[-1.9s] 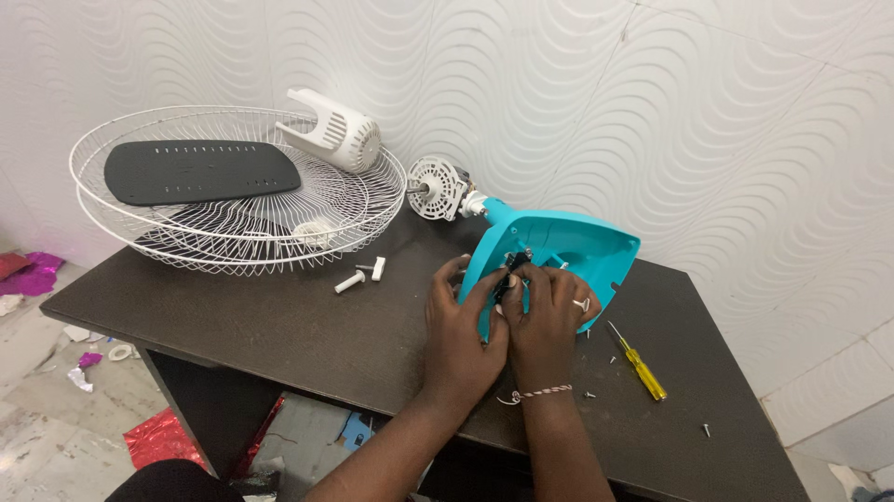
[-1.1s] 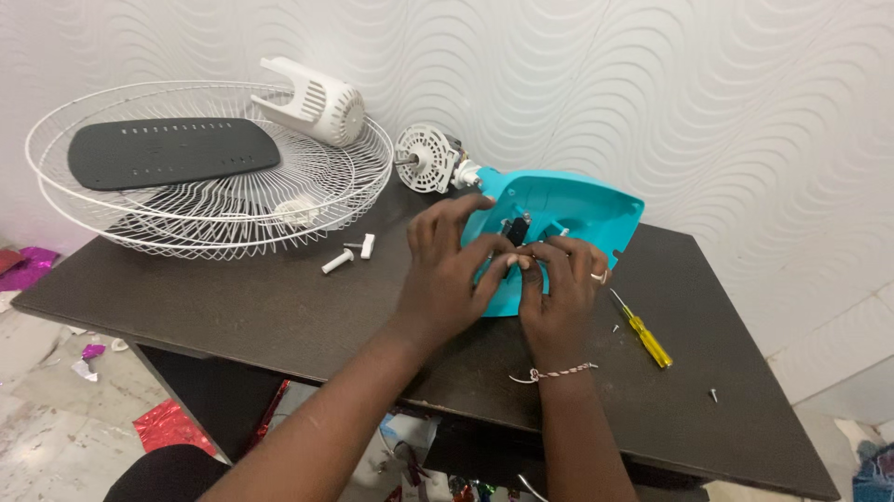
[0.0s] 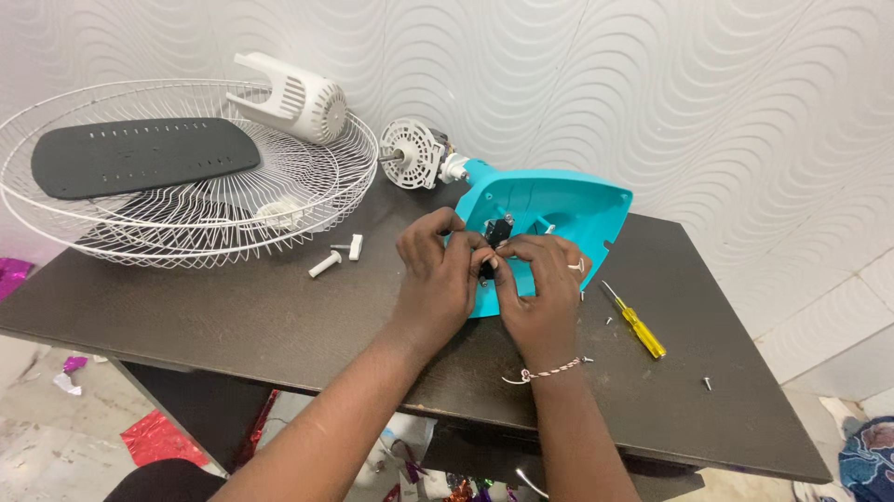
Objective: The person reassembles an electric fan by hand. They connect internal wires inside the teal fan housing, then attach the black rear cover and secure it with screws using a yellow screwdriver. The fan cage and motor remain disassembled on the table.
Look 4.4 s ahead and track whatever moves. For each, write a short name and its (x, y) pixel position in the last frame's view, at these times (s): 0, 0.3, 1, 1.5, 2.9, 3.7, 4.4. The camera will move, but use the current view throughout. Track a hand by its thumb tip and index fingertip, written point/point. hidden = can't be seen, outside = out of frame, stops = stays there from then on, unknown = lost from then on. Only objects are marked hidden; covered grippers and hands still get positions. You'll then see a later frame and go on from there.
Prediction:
left hand: (488, 255)/(480, 246) (473, 254)/(483, 243) (484, 265)/(476, 238) (487, 264)/(476, 240) (478, 267)/(461, 234) (480, 261)/(478, 230) (480, 259)/(469, 237)

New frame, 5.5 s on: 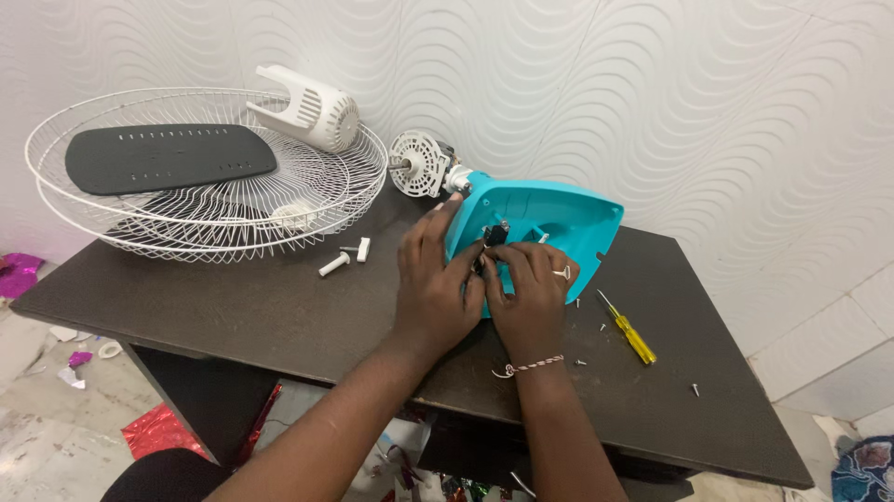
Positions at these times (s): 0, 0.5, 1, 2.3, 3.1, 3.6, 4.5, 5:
teal fan base housing with motor: (532, 238) (537, 247) (536, 252) (528, 256) stops
black vented cover plate: (170, 158) (170, 158) (170, 158) (170, 158) (170, 158) (170, 158) (173, 147) (185, 138)
left hand: (472, 270)/(478, 243) (474, 273)/(480, 249) (469, 274)/(477, 254) (385, 327)/(399, 296) (321, 293)/(321, 272) (252, 197)/(249, 183) (203, 192)/(207, 186) (160, 168)/(165, 162)
right hand: (486, 259)/(493, 253) (488, 269)/(493, 253) (491, 277)/(494, 255) (581, 331)/(586, 318) (580, 349)/(589, 349) (573, 344)/(584, 341) (343, 270)/(340, 240) (348, 270)/(346, 247)

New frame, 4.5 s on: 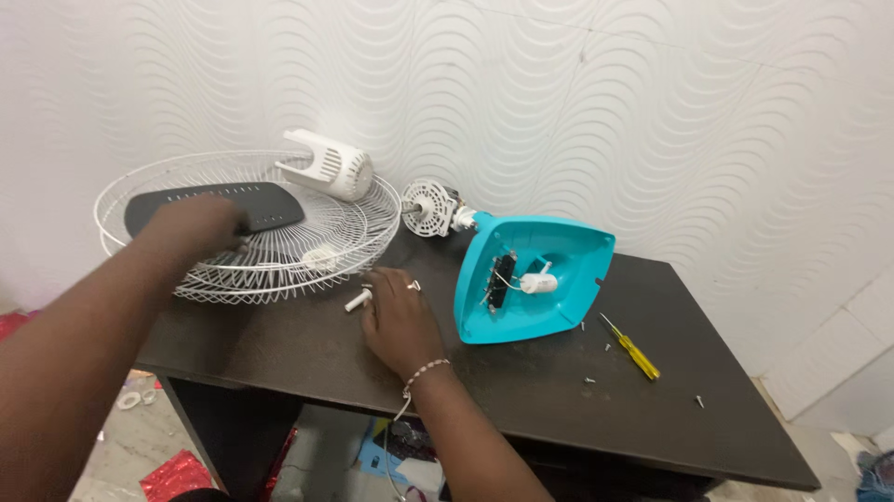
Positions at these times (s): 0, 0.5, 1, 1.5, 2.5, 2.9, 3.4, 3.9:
black vented cover plate: (217, 205) (228, 199) (217, 186) (212, 181) (202, 136) (317, 237) (326, 254) (378, 277)
left hand: (241, 242)/(244, 237) (207, 224)/(211, 218) (196, 182)/(203, 173) (179, 175)/(174, 173) (172, 171)/(160, 161) (293, 245)/(262, 228) (274, 248)/(264, 245) (334, 317)/(326, 300)
right hand: (369, 305)/(366, 277) (373, 304)/(371, 284) (371, 304)/(365, 284) (372, 306)/(369, 290) (371, 300)/(372, 282) (381, 305)/(389, 290) (369, 355)/(371, 326) (454, 364)/(459, 337)

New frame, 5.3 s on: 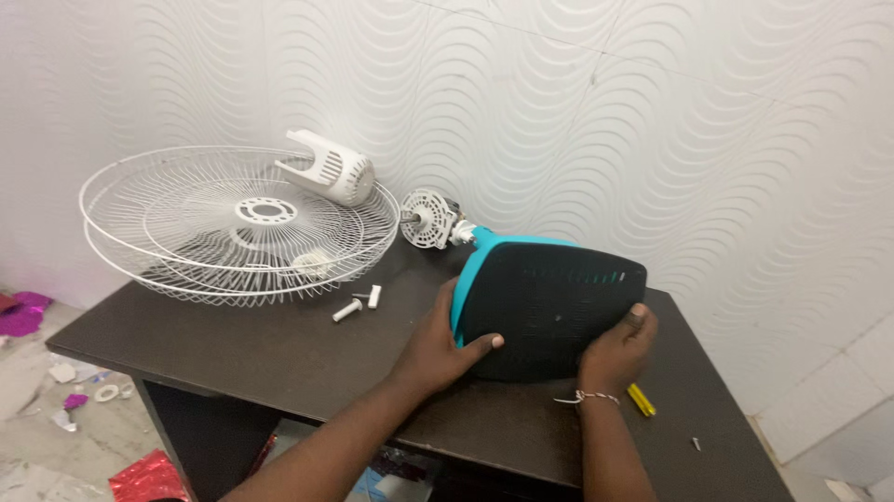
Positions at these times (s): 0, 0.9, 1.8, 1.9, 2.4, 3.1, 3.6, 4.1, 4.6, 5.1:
teal fan base housing with motor: (511, 243) (528, 244) (506, 229) (503, 230) (501, 242) (481, 215) (471, 217) (478, 221) (513, 237) (517, 245)
black vented cover plate: (550, 311) (539, 314) (510, 301) (506, 303) (501, 313) (521, 297) (529, 284) (525, 294) (519, 306) (521, 309)
left hand: (503, 339)/(465, 275) (491, 321)/(466, 279) (440, 291)/(432, 277) (438, 291)/(431, 278) (456, 296)/(433, 297) (477, 296)/(456, 264) (474, 304)/(463, 270) (475, 309)/(465, 276) (500, 290)/(480, 244) (502, 297)/(486, 249)
right hand: (637, 306)/(624, 316) (616, 309)/(608, 315) (586, 305)/(574, 287) (584, 307)/(576, 287) (573, 308)/(577, 286) (593, 299)/(588, 290) (597, 293)/(607, 294) (592, 295)/(596, 284) (589, 297)/(594, 281) (584, 301)/(594, 289)

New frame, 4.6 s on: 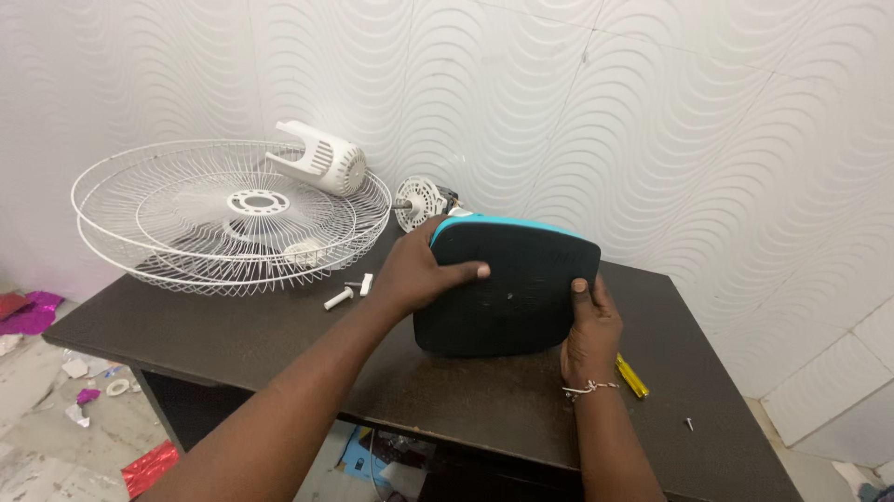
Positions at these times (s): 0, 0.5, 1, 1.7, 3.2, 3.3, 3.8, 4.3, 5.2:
teal fan base housing with motor: (496, 222) (501, 229) (510, 230) (521, 233) stops
black vented cover plate: (506, 290) (508, 294) (517, 296) (520, 301) (520, 302) (519, 300) stops
small silver screw: (689, 423) (689, 423) (680, 421) (670, 419) hidden hidden hidden (488, 268) (477, 255)
left hand: (484, 275)/(464, 230) (486, 282)/(470, 235) (500, 282)/(481, 241) (508, 285)/(487, 243) (507, 287)/(484, 245) (508, 287)/(486, 247) (505, 284)/(480, 239) (501, 277)/(483, 236) (496, 279)/(483, 246)
right hand: (575, 279)/(582, 263) (571, 283)/(583, 272) (678, 323)/(670, 318) (668, 423)/(675, 416) (636, 417)/(642, 419) (645, 411)/(645, 412) (606, 335)/(606, 324) (490, 270)/(496, 255) (478, 260)/(485, 253)

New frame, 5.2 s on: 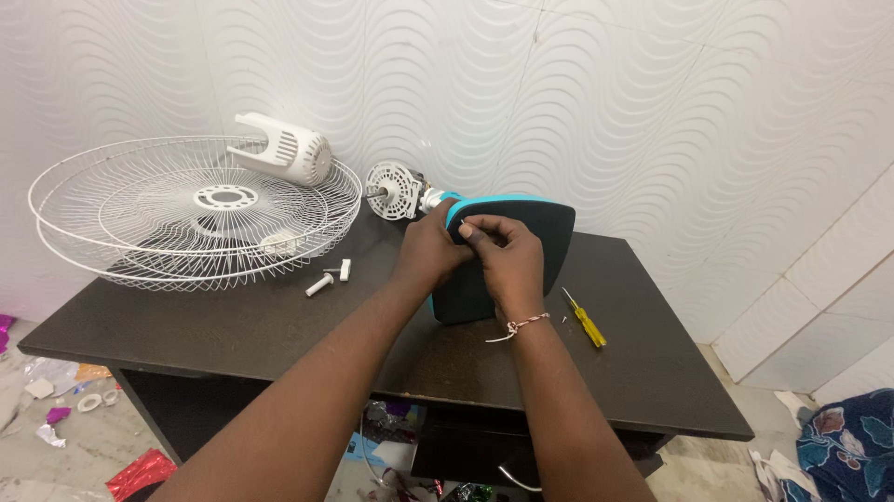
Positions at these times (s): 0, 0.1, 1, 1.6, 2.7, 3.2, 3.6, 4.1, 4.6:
yellow screwdriver: (585, 321) (585, 321) (585, 321) (585, 321) (581, 326) (582, 324) (617, 311) (530, 291) (506, 276)
right hand: (463, 228)/(469, 221) (463, 229)/(468, 226) (468, 229)/(470, 226) (467, 230)/(469, 229) (595, 322)/(606, 330) (576, 329)/(600, 333) (618, 323)/(630, 326) (521, 299)/(531, 284) (497, 280)/(507, 269)

